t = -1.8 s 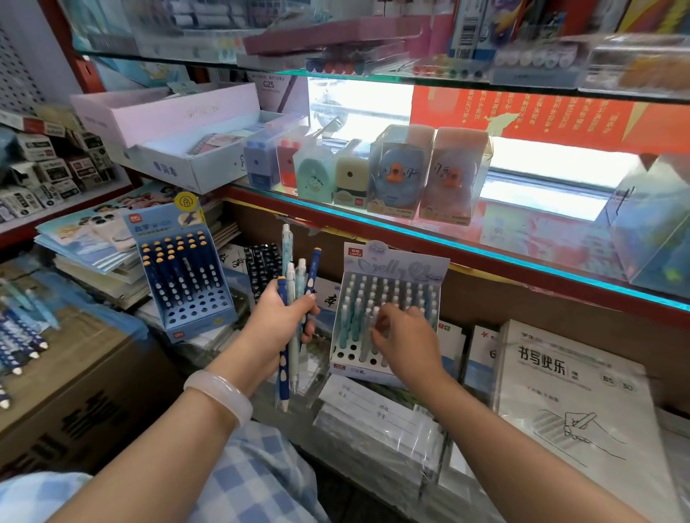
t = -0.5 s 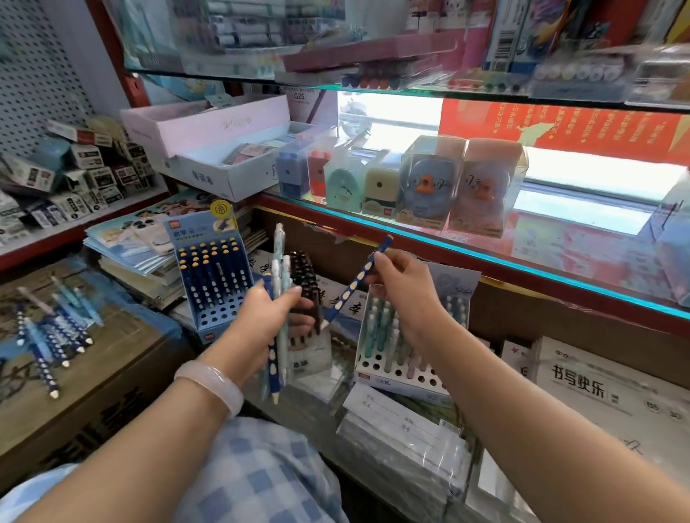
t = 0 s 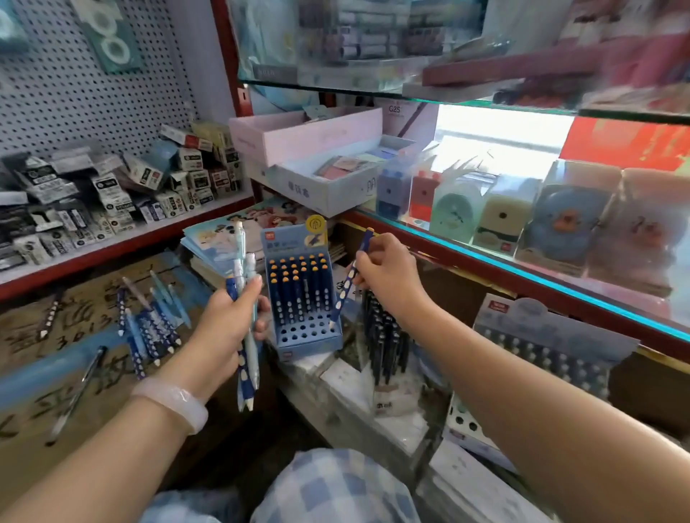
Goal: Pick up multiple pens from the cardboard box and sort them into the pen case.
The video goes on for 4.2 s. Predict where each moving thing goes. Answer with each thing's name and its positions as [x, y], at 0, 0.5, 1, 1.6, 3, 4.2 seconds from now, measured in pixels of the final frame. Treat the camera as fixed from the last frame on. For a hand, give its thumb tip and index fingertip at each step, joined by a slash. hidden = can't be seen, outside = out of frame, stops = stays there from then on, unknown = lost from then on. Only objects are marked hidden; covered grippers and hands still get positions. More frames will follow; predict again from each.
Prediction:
navy spotted pen: [350, 278] [313, 284] [310, 297] hidden hidden hidden
navy spotted pen: [240, 345] [217, 351] [236, 352] [243, 359] [320, 282] [313, 294]
mint green pen: [240, 270] [214, 279] [236, 279] [246, 280] [242, 298] [253, 311]
left hand: [258, 274]/[264, 288] [230, 288]/[235, 295] [254, 291]/[257, 293] [262, 307]/[260, 300] [265, 313]/[262, 306] [276, 310]/[276, 309]
right hand: [358, 250]/[360, 247] [315, 270]/[311, 266] [311, 292]/[314, 297] [238, 299]/[242, 293] [323, 255]/[320, 252] [302, 270]/[302, 275]

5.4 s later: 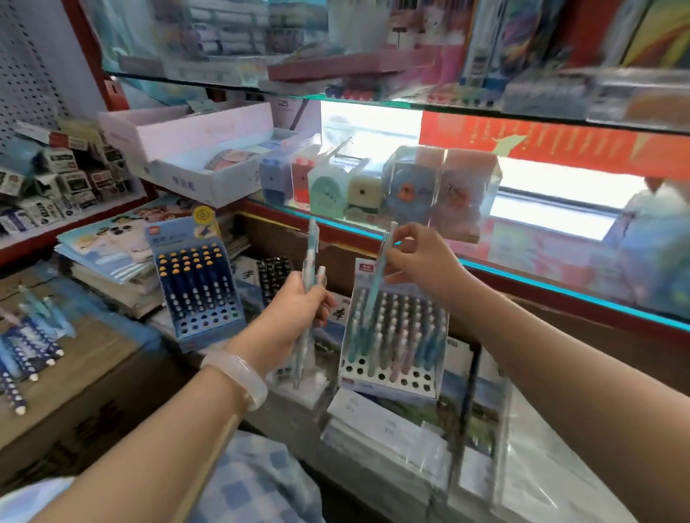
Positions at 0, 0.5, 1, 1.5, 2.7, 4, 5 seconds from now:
mint green pen: [377, 278] [370, 322] [369, 332] [367, 336] [362, 342] hidden hidden
mint green pen: [312, 264] [305, 269] [305, 271] [308, 270] [366, 269] [353, 342] [352, 348]
light blue pen: [305, 329] [292, 327] [291, 329] [292, 330] [272, 349] [267, 349] [289, 348]
pale grey pen: [302, 324] [283, 317] [282, 321] [283, 322] [266, 338] [259, 343] [274, 351]
left hand: [321, 289]/[324, 284] [310, 285]/[317, 278] [308, 289]/[315, 282] [310, 290]/[317, 284] [294, 316]/[302, 314] [285, 318]/[292, 310] [306, 321]/[315, 312]
right hand: [381, 250]/[385, 243] [372, 309]/[372, 303] [372, 317]/[374, 315] [369, 310]/[370, 307] [383, 243]/[380, 241] [354, 325]/[350, 306] [358, 324]/[352, 306]

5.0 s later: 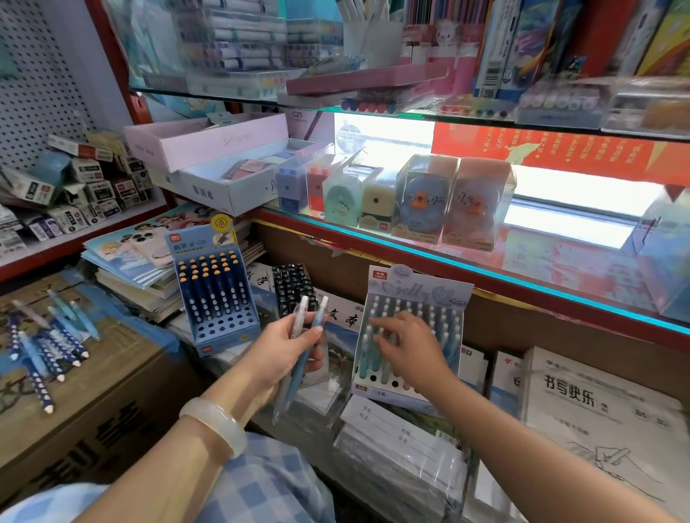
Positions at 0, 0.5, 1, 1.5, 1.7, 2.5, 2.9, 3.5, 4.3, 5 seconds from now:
light blue pen: [305, 354] [402, 331] [459, 353] [442, 360] [440, 361] [437, 367] hidden hidden hidden hidden
pale grey pen: [290, 356] [348, 353] [341, 361] [340, 364] [347, 359] [375, 347] [411, 352] [408, 361] [386, 363] hidden
left hand: [321, 327]/[330, 318] [372, 323]/[383, 328] [364, 328]/[364, 336] [346, 345]/[357, 341] [351, 341]/[358, 338] [354, 335]/[357, 329] [286, 315]/[299, 312] [295, 324]/[310, 322] [234, 317]/[248, 313] outside
right hand: [372, 331]/[366, 313] [428, 298]/[417, 304] [468, 336]/[467, 326] [442, 352]/[448, 352] [439, 355]/[443, 353] [398, 305]/[393, 306] [413, 328]/[410, 324] [408, 335]/[405, 331] [378, 322]/[384, 309] [81, 347]/[90, 327]

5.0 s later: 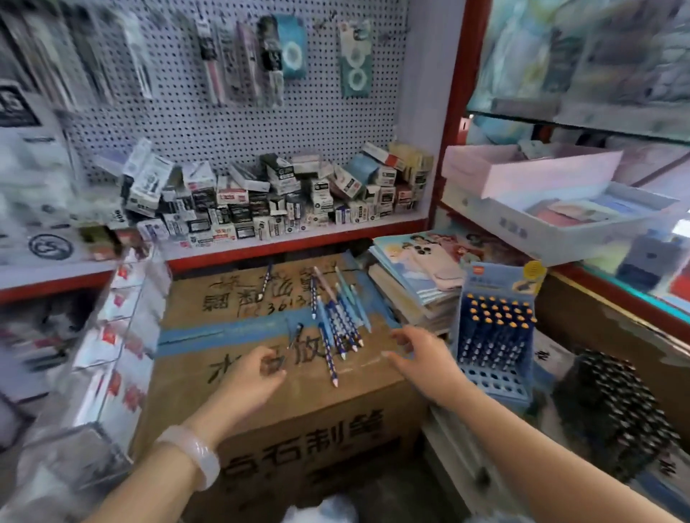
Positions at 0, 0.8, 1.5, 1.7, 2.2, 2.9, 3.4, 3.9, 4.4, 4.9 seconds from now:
navy spotted pen: hidden [342, 319] [316, 343] [318, 341] [361, 329] [544, 337] [542, 340] [536, 343] [529, 348] hidden
navy spotted pen: [328, 356] [299, 330] [319, 304] [319, 304] [357, 300] [441, 307] [456, 313] [464, 311] [465, 309] [487, 313]
navy spotted pen: hidden [336, 329] [306, 346] [311, 348] [354, 345] [447, 366] [461, 374] [463, 371] stops
navy spotted pen: hidden hidden hidden hidden [346, 319] hidden hidden hidden hidden [460, 332]
light blue pen: [326, 321] [326, 321] [335, 326] [338, 327] [347, 332] hidden hidden hidden hidden [455, 380]
black gel pen: [290, 345] [288, 335] [312, 324] [320, 320] [342, 310] [422, 326] [437, 335] [443, 337] [444, 335] hidden
left hand: [286, 370]/[279, 355] [290, 345]/[287, 351] [324, 318]/[319, 316] [322, 316]/[313, 322] [365, 315]/[368, 324] [444, 317]/[449, 331] [461, 331]/[467, 343] [467, 333]/[472, 339] [468, 332]/[472, 338] [482, 344]/[487, 354]
right hand: [383, 349]/[387, 330] [374, 316]/[370, 309] [392, 311]/[386, 304] [394, 310]/[388, 304] [370, 312]/[361, 323] [544, 310]/[546, 320] [543, 320]/[548, 325] [536, 326]/[539, 329] [526, 336]/[528, 335] [498, 295]/[488, 305]

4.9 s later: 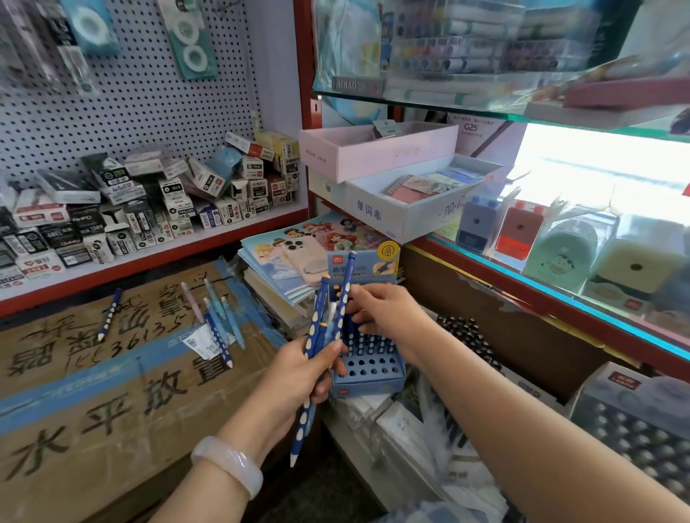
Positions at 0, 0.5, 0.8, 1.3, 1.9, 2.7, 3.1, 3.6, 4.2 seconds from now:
navy spotted pen: [340, 307] [345, 302] [351, 332] [340, 341] hidden hidden hidden hidden hidden
navy spotted pen: [308, 377] [281, 390] [281, 385] [285, 388] [292, 385] [352, 335] [363, 330] [353, 342] hidden
navy spotted pen: [315, 334] [283, 356] [275, 357] [282, 350] [290, 351] [282, 358] [304, 347] [304, 350] [333, 339]
light blue pen: [314, 388] [288, 390] [287, 390] [290, 382] [300, 384] [287, 385] [297, 374] [293, 374] [312, 370]
black gel pen: hidden hidden hidden hidden hidden [277, 369] [294, 361] [289, 359] [307, 361]
left hand: [338, 341]/[344, 350] [303, 344]/[308, 354] [289, 337]/[296, 353] [301, 333]/[306, 350] [303, 339]/[310, 348] [292, 348]/[295, 360] [307, 328]/[316, 346] [309, 333]/[310, 351] [332, 343]/[332, 343]
right hand: [351, 285]/[343, 297] [354, 275]/[348, 277] [355, 314]/[355, 317] [336, 332]/[343, 336] [305, 328]/[304, 338] [382, 290]/[377, 289] [372, 299]/[370, 298] [361, 328]/[360, 331] [333, 326]/[330, 340]

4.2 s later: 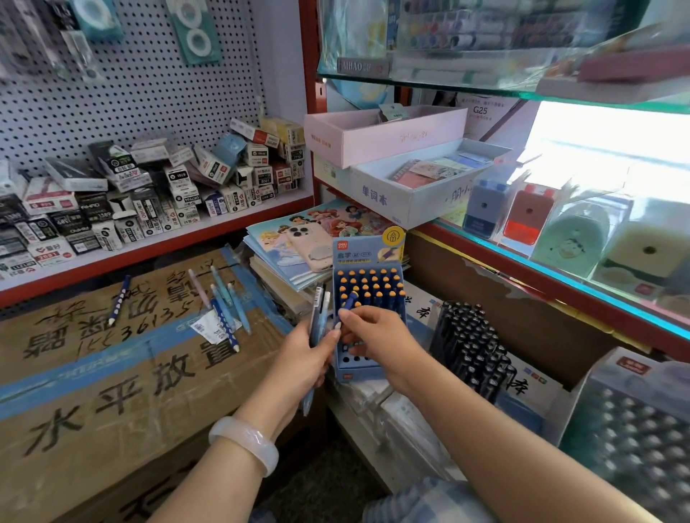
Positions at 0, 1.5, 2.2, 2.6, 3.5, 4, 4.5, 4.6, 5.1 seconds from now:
navy spotted pen: [337, 324] [370, 327] hidden hidden hidden hidden hidden hidden hidden
light blue pen: [317, 354] [318, 347] [463, 336] outside outside outside hidden hidden hidden
black gel pen: [312, 345] [310, 342] [423, 335] [604, 382] [630, 453] [597, 443] [563, 411] [568, 402] [514, 407]
left hand: [336, 327]/[337, 328] [322, 331]/[332, 325] [443, 325]/[461, 333] [628, 375]/[649, 396] [626, 441]/[661, 464] [586, 452]/[612, 464] [527, 400]/[525, 379] [475, 376]/[470, 357] [330, 394]/[337, 386]
right hand: [338, 311]/[335, 325] [369, 328]/[375, 334] [473, 285]/[466, 290] outside outside outside [590, 360]/[596, 376] [592, 354]/[587, 361] [518, 377]/[523, 387]

